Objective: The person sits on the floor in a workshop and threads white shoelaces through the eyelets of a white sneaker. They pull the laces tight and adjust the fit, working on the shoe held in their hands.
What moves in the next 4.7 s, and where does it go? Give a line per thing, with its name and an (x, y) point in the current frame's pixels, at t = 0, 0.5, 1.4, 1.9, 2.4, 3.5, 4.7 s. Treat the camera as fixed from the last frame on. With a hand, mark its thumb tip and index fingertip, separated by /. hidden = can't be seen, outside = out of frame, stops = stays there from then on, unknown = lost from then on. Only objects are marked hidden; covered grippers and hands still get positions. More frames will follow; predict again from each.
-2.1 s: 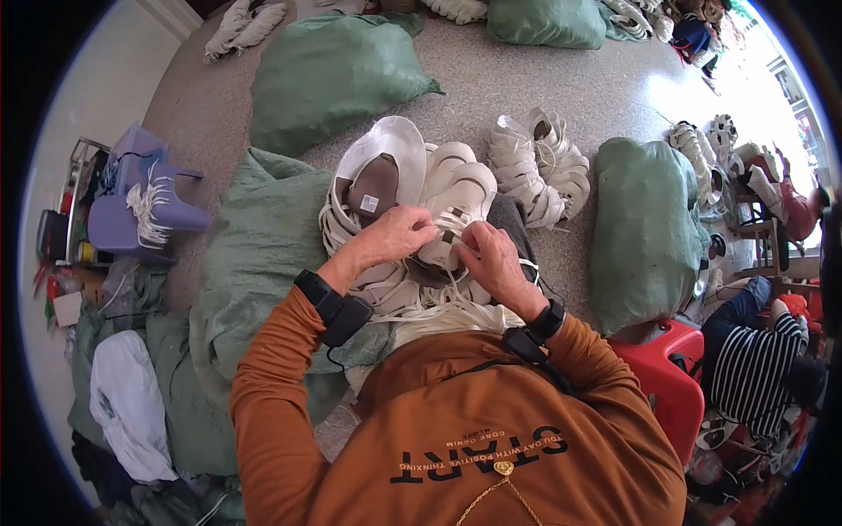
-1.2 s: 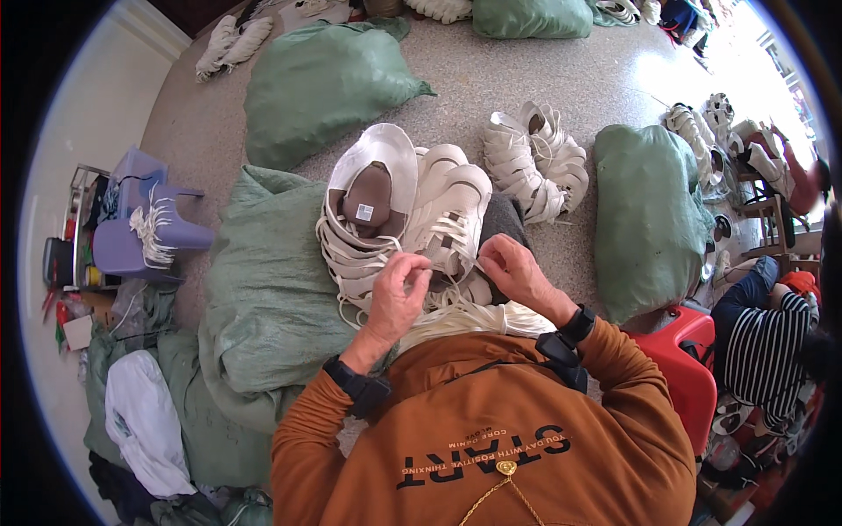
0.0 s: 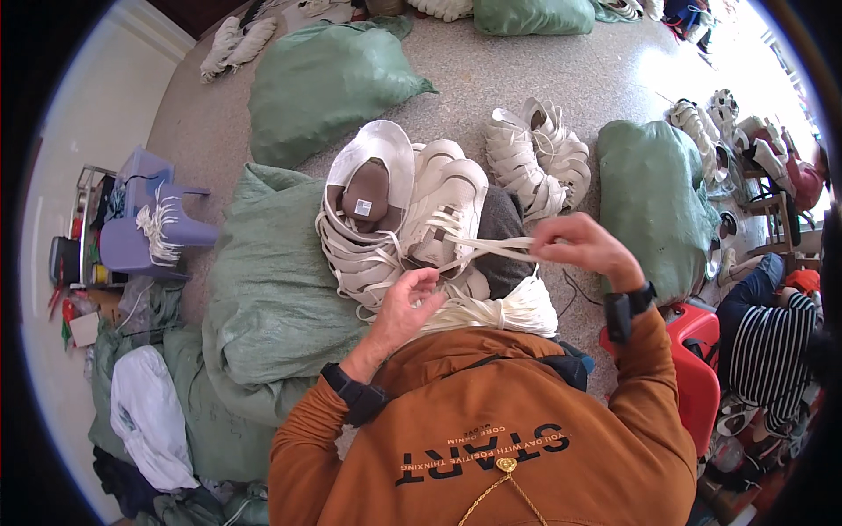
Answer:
left hand: (440, 297)/(437, 278) (434, 263)/(436, 259) (439, 247)/(452, 243) (440, 249)/(452, 243) (442, 247)/(452, 244) (446, 269)/(450, 269) (451, 264)/(450, 258)
right hand: (543, 257)/(540, 256) (729, 236)/(725, 229) (469, 248)/(468, 256) (465, 247)/(467, 252) (466, 242)/(465, 235) (452, 228)/(475, 226) (679, 224)/(670, 238)

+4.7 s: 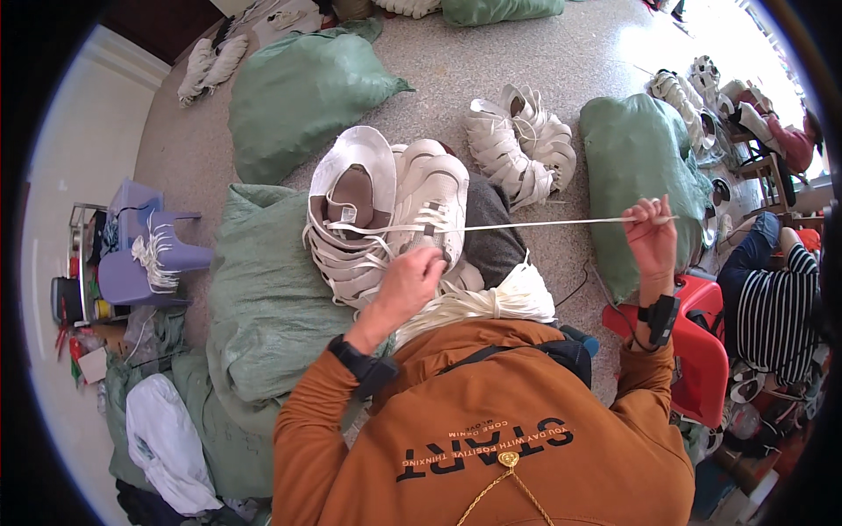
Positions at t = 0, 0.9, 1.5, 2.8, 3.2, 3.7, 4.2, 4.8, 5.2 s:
white shoelace: (445, 226) (433, 224) (435, 222) (434, 217) (426, 226) (426, 222) (427, 217) (437, 216) (440, 216)
left hand: (441, 262)/(440, 256) (445, 249)/(446, 240) (448, 248)/(449, 235) (438, 245)/(439, 239) (331, 279)/(337, 275) (412, 260)/(408, 239) (412, 240)/(415, 227) (401, 223)/(410, 215) (406, 216)/(397, 214)
right hand: (669, 197)/(661, 212) (468, 243)/(470, 244) (460, 235)/(467, 235) (450, 255)/(462, 246) (459, 249)/(463, 238) (459, 250)/(465, 232) (440, 240)/(434, 222) (539, 175)/(526, 165) (534, 189)/(528, 181)

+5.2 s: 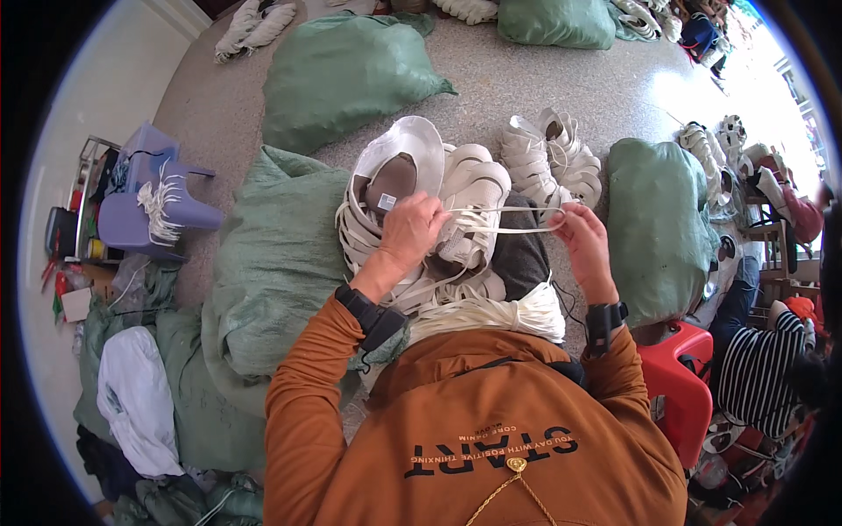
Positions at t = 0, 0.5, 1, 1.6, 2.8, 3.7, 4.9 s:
left hand: (444, 214)/(435, 210) (447, 218)/(446, 214) (446, 224)/(445, 218) (443, 236)/(443, 225) (455, 247)/(457, 233) (417, 214)/(425, 215) (415, 234)/(424, 236)
right hand: (569, 213)/(564, 205) (449, 267)/(444, 249) (459, 257)/(451, 237) (461, 243)/(450, 236) (489, 263)/(497, 265) (541, 268)/(533, 282) (499, 257)/(500, 257)

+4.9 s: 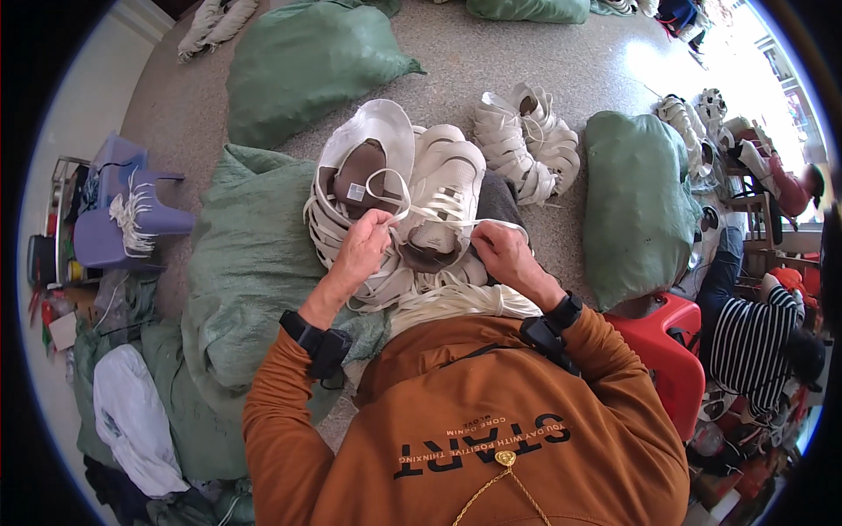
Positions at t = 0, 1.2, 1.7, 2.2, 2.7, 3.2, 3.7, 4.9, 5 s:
left hand: (389, 224)/(398, 225) (412, 208)/(412, 209) (414, 211)/(411, 210) (415, 238)/(410, 222) (409, 233)/(409, 225) (440, 234)/(445, 229) (368, 271)/(370, 270) (408, 225)/(415, 229) (407, 228)/(414, 232)
right hand: (478, 241)/(479, 241) (472, 246)/(475, 242) (472, 246)/(475, 241) (465, 243)/(466, 238) (447, 237)/(452, 229) (448, 253)/(460, 232) (457, 240)/(463, 223) (460, 240)/(469, 241) (456, 243)/(468, 235)

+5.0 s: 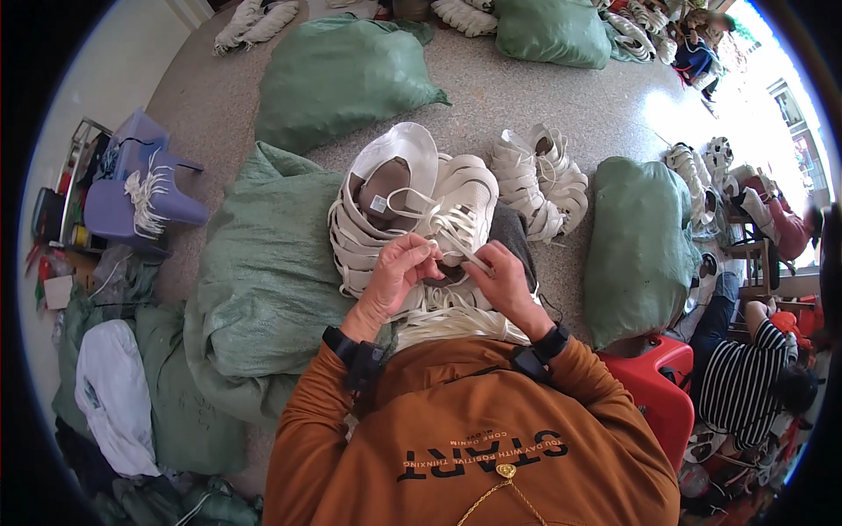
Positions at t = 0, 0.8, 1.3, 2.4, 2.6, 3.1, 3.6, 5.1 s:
white shoelace: (451, 226) (449, 222) (449, 231) (458, 239) (458, 239) (457, 248) (459, 240) (456, 235)
left hand: (425, 246)/(431, 251) (427, 244)/(427, 233) (425, 240)/(423, 236) (443, 235)/(450, 222) (429, 226)/(436, 213) (429, 236)/(426, 237) (431, 236)/(429, 235) (432, 221)/(430, 221)
right hand: (467, 267)/(479, 261) (457, 253)/(453, 241) (477, 284)/(479, 286) (466, 280)/(473, 281) (469, 285)/(470, 283) (519, 304)/(520, 302) (468, 292)/(469, 291) (426, 270)/(436, 270)

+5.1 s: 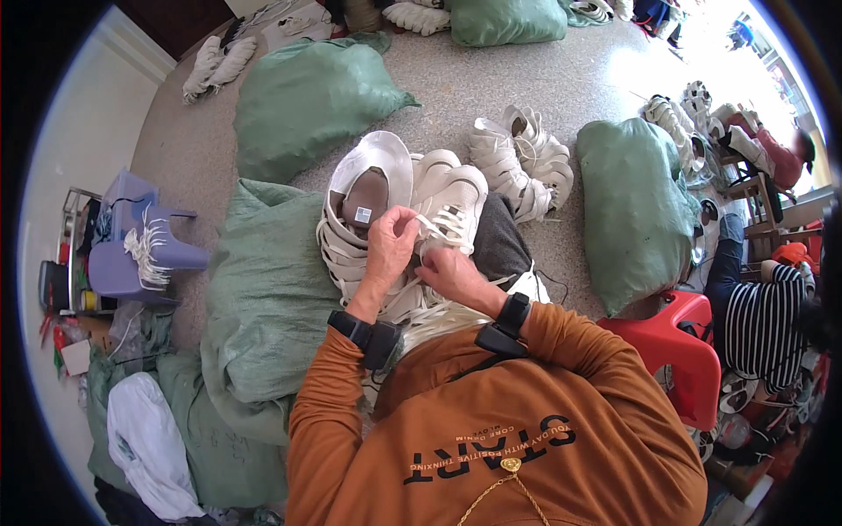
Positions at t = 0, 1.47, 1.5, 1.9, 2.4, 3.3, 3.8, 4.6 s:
white sneaker upper: (451, 217) (453, 221) (452, 220) (447, 226) (384, 177) (321, 193) (322, 318) (314, 263)
white shoelace: (443, 229) (446, 229) (444, 228) (421, 229) hidden hidden hidden hidden
stack of laced sneaker uppers: (362, 220) (362, 220) (362, 220) (368, 230) (366, 219) (363, 273) (381, 333) (369, 298)
stack of unlaced sneaker uppers: (435, 164) (435, 164) (435, 164) (435, 164) (435, 164) (447, 188) (445, 223) (460, 240)
left hand: (416, 220)/(415, 220) (416, 240)/(412, 221) (414, 241)/(410, 221) (387, 242)/(373, 231) (429, 280)/(435, 258) (364, 247)/(383, 212) (379, 304)/(395, 277) (413, 210)/(415, 211)
right hand: (420, 268)/(431, 267) (474, 265)/(480, 240) (470, 263)/(479, 236) (458, 241)/(450, 241) (408, 180)/(401, 172) (462, 173)/(444, 156) (471, 197)/(450, 165) (483, 252)/(481, 224)

